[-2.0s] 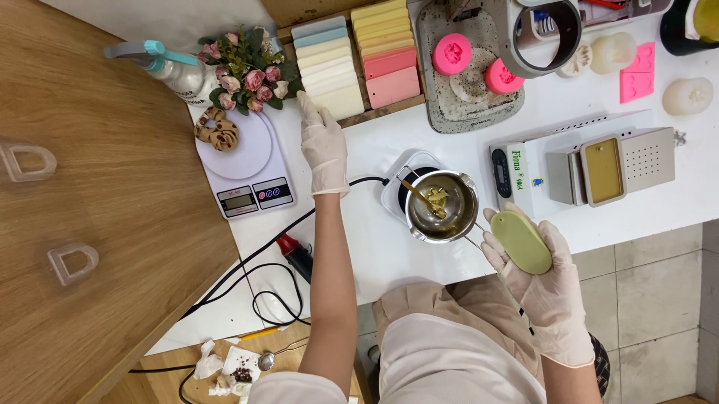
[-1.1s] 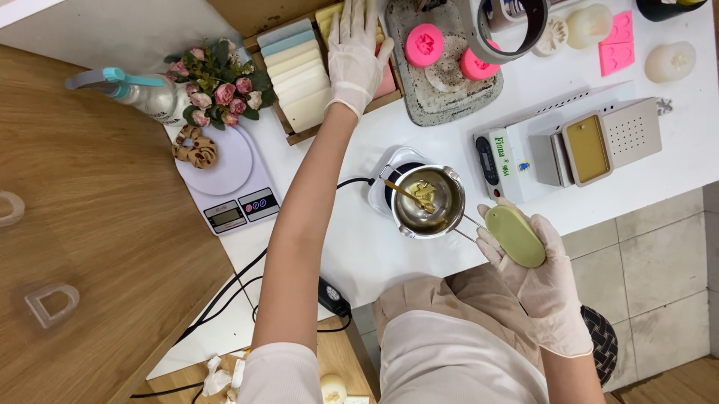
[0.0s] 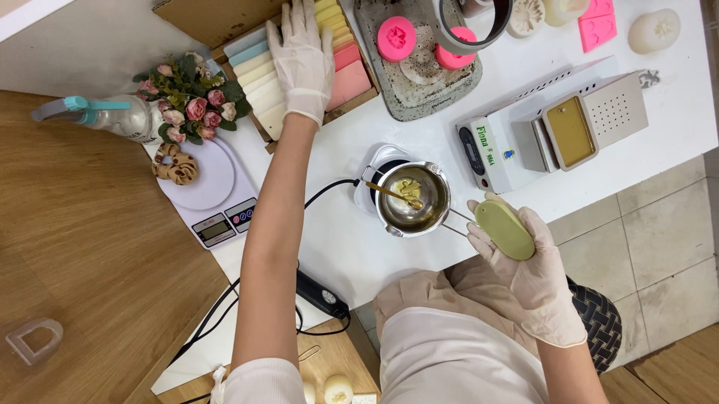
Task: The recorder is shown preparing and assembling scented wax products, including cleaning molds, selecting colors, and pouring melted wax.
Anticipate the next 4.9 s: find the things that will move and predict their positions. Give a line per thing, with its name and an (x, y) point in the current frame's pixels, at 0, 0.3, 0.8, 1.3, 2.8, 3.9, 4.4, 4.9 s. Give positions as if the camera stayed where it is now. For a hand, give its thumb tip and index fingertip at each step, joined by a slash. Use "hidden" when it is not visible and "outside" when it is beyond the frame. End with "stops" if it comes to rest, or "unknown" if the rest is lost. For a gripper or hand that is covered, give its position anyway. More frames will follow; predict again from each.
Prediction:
green oval wax tablet: (504, 230) (502, 230) (499, 228) (501, 228) (499, 228) (496, 231) (493, 230) (487, 235)
left hand: (326, 29)/outside (345, 79)/(324, 39) (347, 76)/(300, 50) (354, 79)/(328, 48) (346, 68)/(335, 48) (332, 77)/(296, 54) (342, 81)/(293, 56) (342, 52)/(281, 41)
right hand: (527, 209)/(489, 199) (525, 208)/(488, 199) (522, 208)/(483, 197) (524, 208)/(487, 198) (521, 207)/(486, 197) (517, 210)/(482, 199) (511, 209)/(478, 198) (505, 214)/(472, 202)

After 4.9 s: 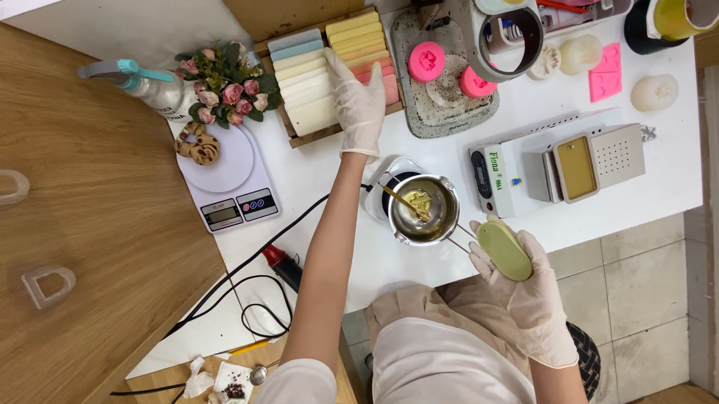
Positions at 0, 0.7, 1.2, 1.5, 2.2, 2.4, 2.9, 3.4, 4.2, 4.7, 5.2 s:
green oval wax tablet: (504, 250) (498, 253) (500, 254) (498, 252) (507, 250) (527, 250) (651, 227) (641, 157) (652, 115) (576, 53) (582, 45)
left hand: (379, 65)/(323, 47) (377, 51)/(322, 44) (378, 51)/(322, 46) (384, 53)/(320, 44) (382, 60)/(334, 42) (379, 58)/(333, 40) (376, 73)/(323, 44) (370, 211)/(316, 200) (403, 308)/(354, 320) (396, 336)/(353, 351) (404, 303)/(359, 311)
right hand: (525, 232)/(491, 218) (520, 234)/(486, 221) (523, 236)/(489, 223) (521, 233)/(486, 220) (531, 231)/(494, 217) (551, 233)/(509, 217) (706, 217)/(635, 187) (672, 140)/(640, 134) (645, 136)/(632, 103) (574, 74)/(575, 36) (581, 64)/(592, 21)

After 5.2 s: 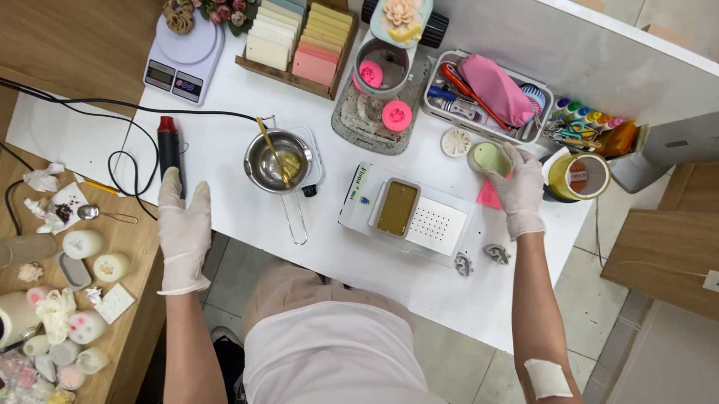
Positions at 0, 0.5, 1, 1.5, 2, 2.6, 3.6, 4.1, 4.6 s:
green oval wax tablet: (490, 158) (506, 161) stops
left hand: (201, 186)/(171, 170) (201, 62)/(200, 49) outside (288, 4)/(302, 7) (293, 8)/(304, 8) (292, 3)/outside (309, 16)/outside (283, 13)/(285, 10) outside
right hand: (484, 174)/(505, 146) (538, 184)/(547, 167) (382, 185)/(396, 166) (376, 190)/(382, 181) (364, 180)/(370, 172) (356, 182)/(362, 175) (349, 182)/(358, 177) (353, 193)/(364, 186) (344, 186)/(353, 183)

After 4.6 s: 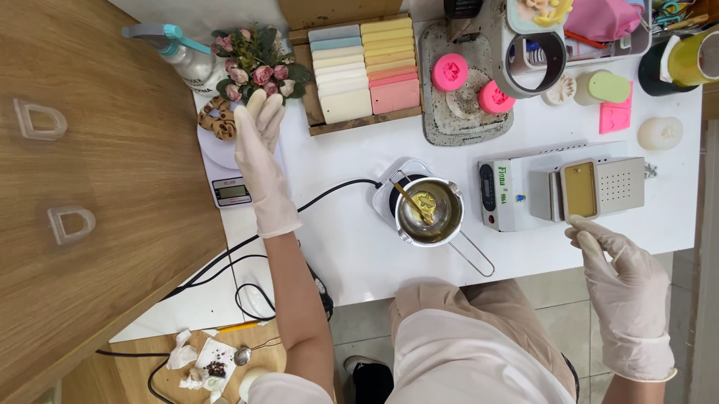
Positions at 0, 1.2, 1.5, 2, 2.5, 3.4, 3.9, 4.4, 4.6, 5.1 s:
gray rectangular mold filled with olive wax: (580, 190) (580, 190) (580, 190) (580, 190) (580, 190) (567, 196) (557, 196) (563, 199) stops
left hand: (238, 114)/(260, 94) (302, 335)/(291, 303) (651, 398)/outside outside outside (529, 190)/(517, 182) (528, 187)/(513, 183) (539, 188)/(520, 186) (539, 190)/(521, 186) (542, 190)/(527, 185)
right hand: (579, 239)/(579, 229) (616, 226)/(604, 209) (688, 207)/(669, 190) (690, 207)/(673, 190) (715, 189)/(691, 175) (627, 184)/(604, 178) (598, 183)/(577, 180) (597, 185)/(575, 181) stops

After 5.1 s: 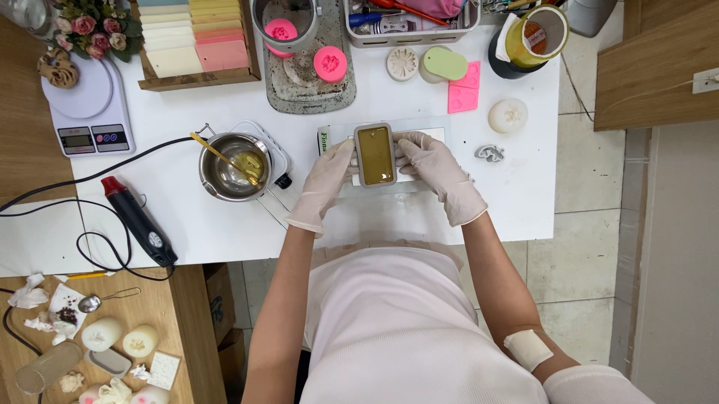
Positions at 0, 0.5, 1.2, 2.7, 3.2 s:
gray rectangular mold filled with olive wax: (375, 155) (382, 153) (404, 152) (408, 152) (413, 145)
left hand: (348, 143)/(357, 144) (357, 141)/(365, 143) (383, 139)/(388, 141) (382, 142)/(388, 146) (353, 136)/(358, 134)
right hand: (402, 141)/(391, 140) (410, 140)/(397, 142) (437, 138)/(422, 140) (435, 135)/(421, 130) (478, 129)/(466, 121)

